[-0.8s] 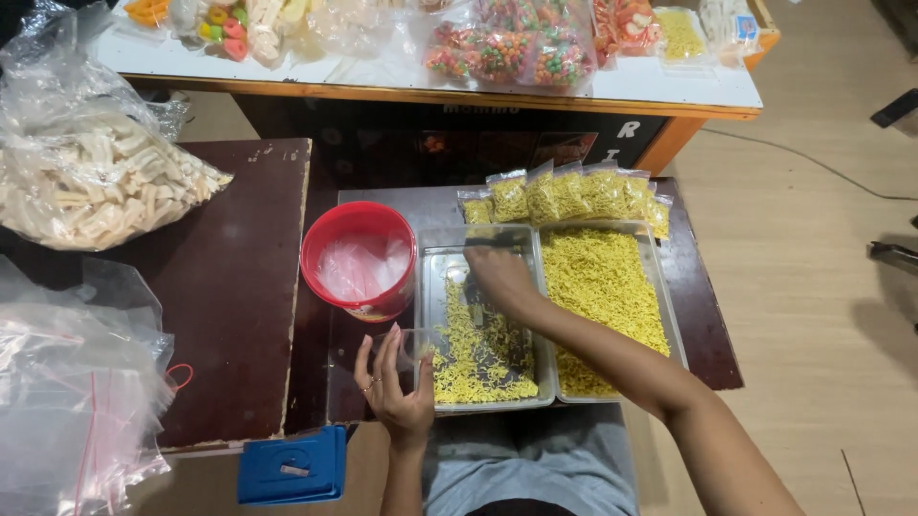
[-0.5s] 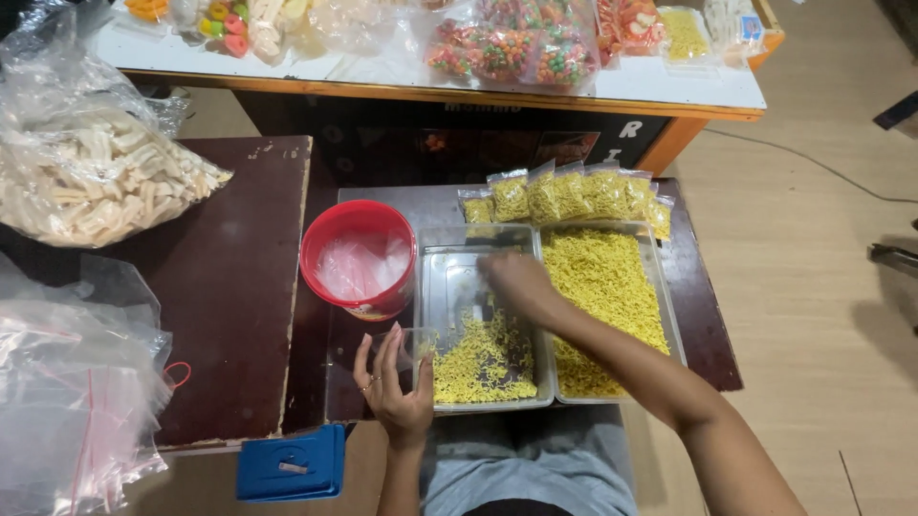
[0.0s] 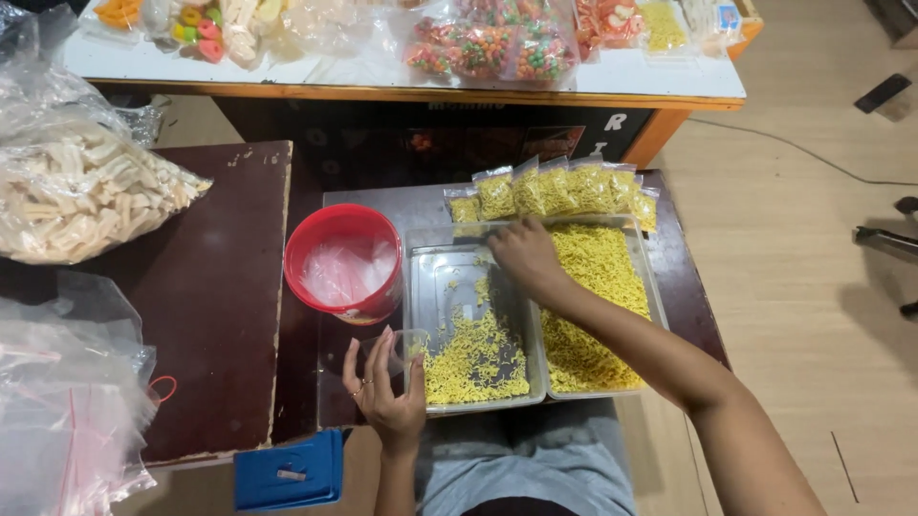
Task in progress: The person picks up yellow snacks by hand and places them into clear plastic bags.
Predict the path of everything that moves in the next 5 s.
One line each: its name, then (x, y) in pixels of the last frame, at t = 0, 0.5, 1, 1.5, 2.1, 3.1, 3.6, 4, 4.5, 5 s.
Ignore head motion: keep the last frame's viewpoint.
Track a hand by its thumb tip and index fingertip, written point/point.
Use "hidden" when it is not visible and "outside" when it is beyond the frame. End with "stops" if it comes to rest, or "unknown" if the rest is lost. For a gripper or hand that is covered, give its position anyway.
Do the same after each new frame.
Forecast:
small clear plastic bag: (409, 348) (411, 349) (413, 348) (414, 350) (415, 351) (406, 359) (431, 356) (452, 361) (458, 349) (424, 363)
left hand: (419, 356)/(391, 338) (422, 357)/(392, 338) (428, 357)/(390, 340) (432, 357)/(391, 341) (433, 359)/(390, 342) (421, 367)/(395, 342) (439, 366)/(427, 339) (483, 369)/(462, 335) (468, 359)/(457, 334) (434, 377)/(419, 347)
right hand: (507, 258)/(489, 244) (513, 253)/(511, 252) (522, 322)/(521, 332) (518, 353)/(518, 370) (496, 328)/(503, 338) (446, 368)/(447, 373) (485, 337)/(486, 346) (497, 329)/(499, 335) (542, 310)/(533, 322) (504, 318)/(499, 312)

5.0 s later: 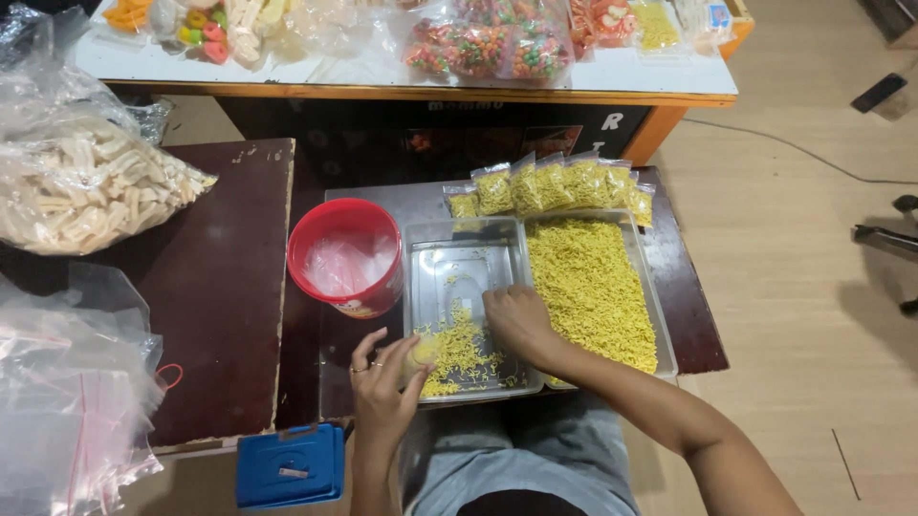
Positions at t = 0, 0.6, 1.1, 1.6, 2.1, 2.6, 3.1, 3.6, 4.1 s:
small clear plastic bag: (422, 353) (421, 352) (429, 348) (452, 347) (478, 344) (463, 351) (395, 370) (415, 360) (419, 361)
small spoon: hidden hidden (458, 358) (488, 335) (497, 331) hidden hidden hidden hidden
left hand: (432, 367)/(417, 337) (431, 367)/(418, 335) (437, 361)/(423, 332) (465, 366)/(455, 333) (498, 361)/(482, 324) (482, 357)/(466, 326) (426, 373)/(396, 342) (436, 368)/(412, 335) (438, 363)/(420, 328)
right hand: (501, 311)/(496, 305) (456, 370)/(444, 357) (461, 360)/(465, 369) (501, 324)/(502, 330) (523, 319)/(520, 323) (552, 306)/(538, 311) (513, 305)/(504, 302) (456, 343)/(452, 337) (448, 369)/(455, 372)

